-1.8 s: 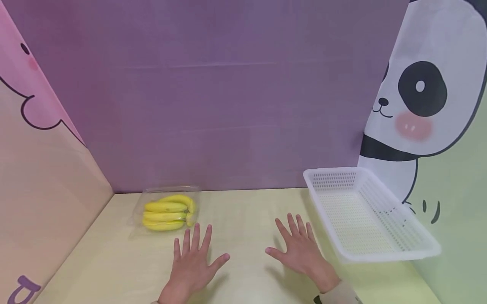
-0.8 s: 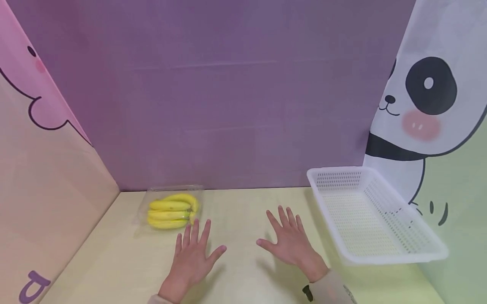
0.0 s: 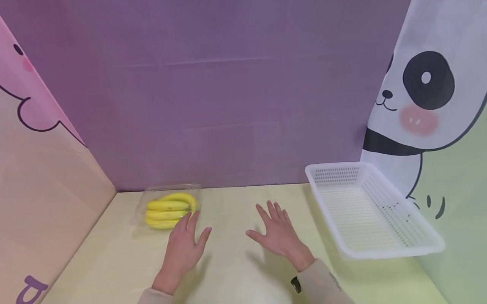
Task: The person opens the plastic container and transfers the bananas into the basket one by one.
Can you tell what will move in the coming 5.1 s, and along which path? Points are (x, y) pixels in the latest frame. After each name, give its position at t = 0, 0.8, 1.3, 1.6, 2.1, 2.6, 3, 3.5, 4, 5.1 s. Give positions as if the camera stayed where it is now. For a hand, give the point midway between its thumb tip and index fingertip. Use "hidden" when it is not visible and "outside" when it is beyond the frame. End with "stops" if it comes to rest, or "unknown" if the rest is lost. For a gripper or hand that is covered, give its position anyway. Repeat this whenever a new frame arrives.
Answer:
clear plastic container of bananas: (170, 208) (170, 208) (170, 208) (170, 208) (170, 208) (170, 208) (170, 208) (170, 207) (171, 208) (179, 212)
left hand: (198, 218) (177, 213) (167, 211) (162, 210) (151, 208) (143, 210) (142, 209) (143, 211) (144, 212) unknown
right hand: (246, 216) (234, 212) (229, 210) (226, 212) (220, 213) (216, 212) (213, 212) (211, 211) (210, 213) (207, 213)

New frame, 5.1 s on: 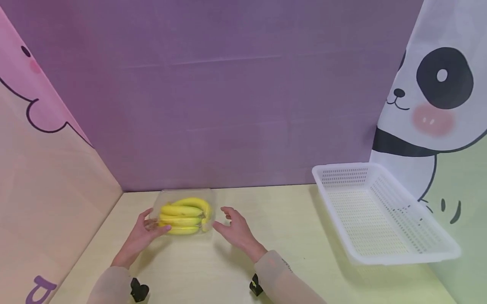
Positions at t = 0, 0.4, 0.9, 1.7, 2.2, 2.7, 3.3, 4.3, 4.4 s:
clear plastic container of bananas: (184, 212) (187, 213) (191, 214) (198, 216) (203, 216) (208, 215) (214, 215) (224, 215) (226, 215)
right hand: (212, 213) (210, 215) (210, 216) (214, 215) (219, 214) (224, 214) (230, 215) (242, 215) (243, 215)

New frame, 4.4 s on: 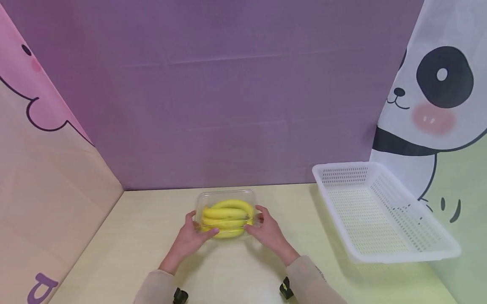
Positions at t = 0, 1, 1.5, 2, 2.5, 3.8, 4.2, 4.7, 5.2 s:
clear plastic container of bananas: (226, 214) (237, 215) (243, 216) (248, 217) (254, 220) (261, 229) (262, 232) (262, 236) (263, 240)
left hand: (202, 218) (212, 218) (218, 219) (224, 221) (229, 223) (233, 233) (233, 235) (231, 240) (232, 244)
right hand: (243, 214) (254, 215) (261, 217) (267, 218) (272, 222) (281, 231) (282, 234) (283, 239) (285, 242)

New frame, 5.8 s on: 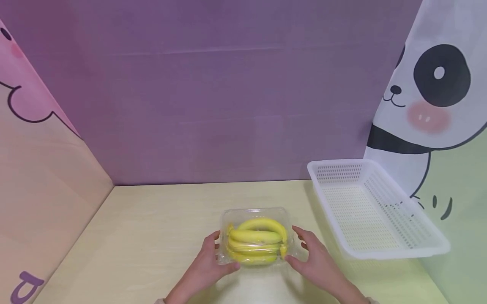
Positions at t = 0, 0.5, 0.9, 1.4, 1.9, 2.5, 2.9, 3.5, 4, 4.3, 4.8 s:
right hand: (281, 239) (272, 239) (265, 245) (265, 245) (265, 243) (266, 241) (267, 237) (268, 234) (270, 230) (272, 227) (275, 224)

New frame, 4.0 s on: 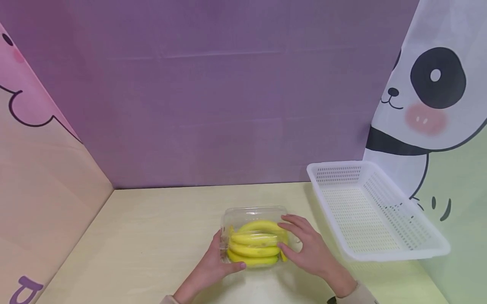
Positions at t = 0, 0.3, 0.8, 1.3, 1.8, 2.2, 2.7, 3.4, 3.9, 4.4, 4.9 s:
right hand: (271, 232) (273, 230) (276, 226) (277, 221) (278, 215) (281, 211) (281, 205) (281, 197) (283, 192) stops

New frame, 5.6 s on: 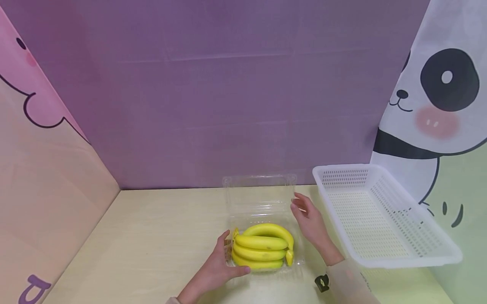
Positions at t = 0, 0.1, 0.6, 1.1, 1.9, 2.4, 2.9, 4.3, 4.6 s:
right hand: (284, 198) (284, 199) (283, 202) (283, 206) (282, 210) (283, 211) (282, 212) (276, 215) (273, 217)

